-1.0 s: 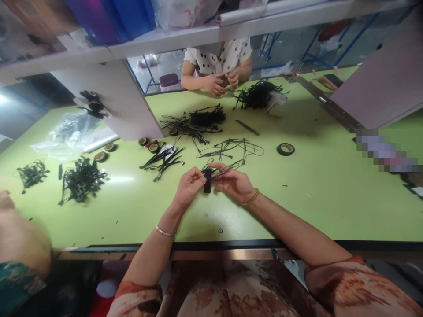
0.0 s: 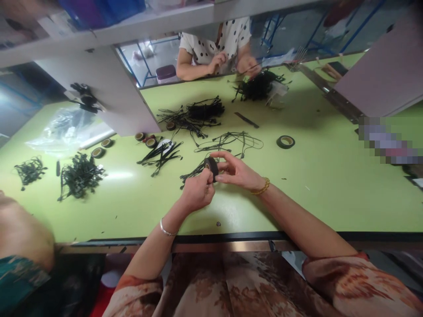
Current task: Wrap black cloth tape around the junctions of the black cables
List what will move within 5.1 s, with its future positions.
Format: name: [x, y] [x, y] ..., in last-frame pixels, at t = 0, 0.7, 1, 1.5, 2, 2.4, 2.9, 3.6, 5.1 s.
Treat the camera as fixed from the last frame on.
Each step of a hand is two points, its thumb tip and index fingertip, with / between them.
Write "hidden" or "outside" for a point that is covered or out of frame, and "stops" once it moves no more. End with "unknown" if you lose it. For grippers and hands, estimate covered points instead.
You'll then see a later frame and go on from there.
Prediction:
black cloth tape roll: [211, 167] [214, 178] [213, 179] [206, 175] [207, 168] [210, 166] [221, 174] [222, 172] [215, 172]
black branched cable: [213, 180] [202, 171] [202, 175] [199, 168] [208, 171] [210, 173] [223, 187] [214, 182] [205, 170]
left hand: [210, 188]/[209, 184] [203, 170]/[199, 170] [208, 171]/[200, 177] [200, 166]/[196, 176] [208, 173]/[201, 178] [207, 176]/[206, 176] [220, 189]/[216, 191] [212, 181]/[212, 184] [205, 172]/[202, 179]
right hand: [215, 181]/[210, 159] [216, 166]/[219, 170] [212, 177]/[216, 175] [207, 178]/[212, 176] [209, 179]/[207, 163] [225, 160]/[211, 156] [237, 151]/[215, 160] [226, 180]/[227, 163] [211, 182]/[215, 174]

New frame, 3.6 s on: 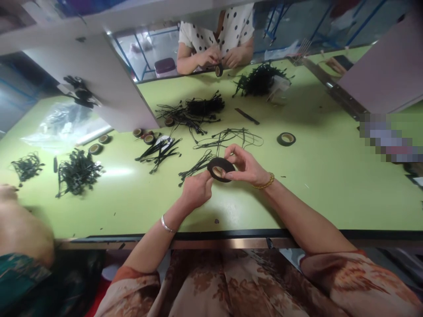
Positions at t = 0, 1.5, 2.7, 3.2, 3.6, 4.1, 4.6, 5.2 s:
black cloth tape roll: [221, 170] [214, 169] [220, 167] [220, 168] [212, 171] [212, 175] [217, 172] [221, 166]
black branched cable: [213, 180] [204, 167] [214, 181] [205, 168] [198, 166] [206, 168] [222, 182] [213, 179]
left hand: [211, 179]/[210, 181] [204, 169]/[200, 176] [214, 180]/[209, 183] [203, 171]/[205, 170] [198, 163]/[198, 171] [204, 171]/[204, 175] [219, 186]/[215, 189] [211, 178]/[209, 181]
right hand: [225, 178]/[226, 160] [210, 180]/[214, 171] [225, 176]/[224, 155] [224, 175]/[225, 163] [220, 182]/[215, 171] [220, 179]/[212, 164] [225, 167]/[215, 163] [229, 170]/[228, 157]

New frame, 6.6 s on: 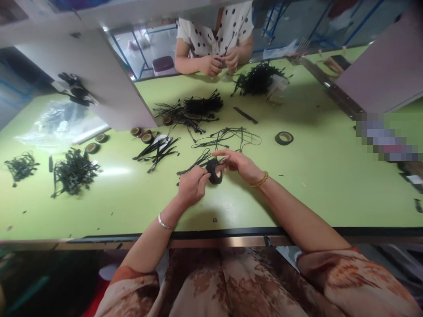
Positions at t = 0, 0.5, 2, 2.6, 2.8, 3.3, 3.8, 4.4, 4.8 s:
black cloth tape roll: [215, 172] hidden [217, 173] [217, 163] [218, 163] [213, 169] [214, 169] [210, 173] [215, 173]
black branched cable: [210, 172] [222, 184] [211, 172] [215, 178] [210, 175] [202, 167] [201, 164] [201, 167] [221, 183]
left hand: [207, 174]/[207, 178] [219, 187]/[213, 188] [209, 173]/[209, 178] [213, 180]/[212, 184] [210, 175]/[208, 183] [203, 164]/[198, 173] [200, 167]/[202, 168] [202, 168]/[199, 173] [217, 185]/[216, 186]

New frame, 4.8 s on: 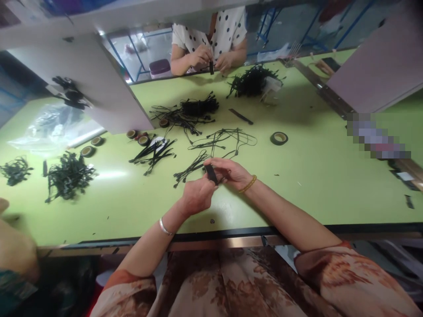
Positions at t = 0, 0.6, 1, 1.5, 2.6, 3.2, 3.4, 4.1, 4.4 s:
black cloth tape roll: [211, 174] [216, 167] [207, 173] [208, 171] [207, 182] [201, 165] [203, 166] [211, 163] [212, 162]
black branched cable: [217, 184] [210, 181] [195, 169] [192, 169] [202, 173] [195, 169] [200, 169] [212, 176] [210, 177]
left hand: [213, 186]/[212, 187] [211, 180]/[207, 182] [195, 172]/[198, 173] [195, 171]/[195, 172] [204, 177]/[202, 178] [193, 168]/[194, 174] [197, 170]/[197, 175] [208, 180]/[205, 185] [207, 179]/[204, 186]
right hand: [210, 164]/[205, 164] [220, 163]/[217, 155] [208, 181]/[210, 166] [205, 179]/[209, 175] [211, 172]/[212, 176] [209, 159]/[206, 178] [210, 155]/[208, 173] [208, 167]/[210, 167] [212, 169]/[210, 166]

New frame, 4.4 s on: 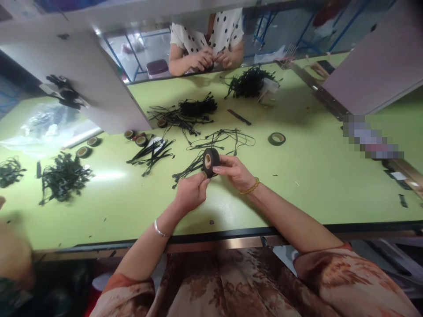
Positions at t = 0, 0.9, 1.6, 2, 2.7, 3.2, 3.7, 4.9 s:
black cloth tape roll: [211, 162] [210, 172] [209, 172] [210, 165] [208, 167] [206, 171] [206, 171] [209, 170]
black branched cable: [209, 178] [193, 170] [209, 181] [211, 180] [193, 170] [192, 165] [206, 179] [195, 169]
left hand: [206, 180]/[203, 186] [197, 167]/[191, 173] [207, 182]/[205, 185] [208, 180]/[205, 186] [195, 167]/[192, 174] [193, 164]/[192, 172] [204, 177]/[203, 181] [196, 168]/[198, 176]
right hand: [211, 170]/[209, 166] [213, 178]/[212, 174] [212, 156]/[204, 162] [212, 165]/[216, 159] [210, 177]/[217, 164] [211, 184]/[209, 173] [210, 158]/[205, 161] [212, 176]/[213, 162]

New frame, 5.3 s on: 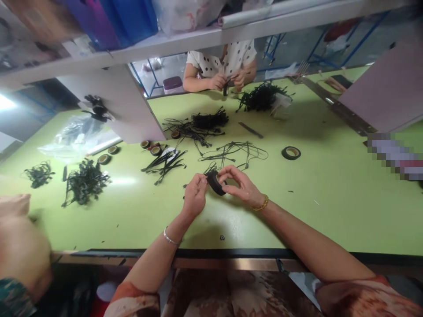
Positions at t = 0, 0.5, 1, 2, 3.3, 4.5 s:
black cloth tape roll: [215, 182] [218, 182] [219, 185] [222, 186] [221, 194] [224, 179]
black branched cable: [205, 176] [212, 183] [212, 185] [215, 183] [221, 188] [226, 195]
left hand: [206, 178]/[206, 185] [211, 184]/[210, 183] [214, 187]/[211, 192] [216, 185]/[211, 187] [218, 191]/[214, 193] [223, 196]/[217, 202]
right hand: [221, 188]/[220, 176] [219, 189]/[219, 176] [218, 191]/[217, 178] [218, 185]/[215, 183] [226, 187]/[229, 194] [220, 182]/[225, 185]

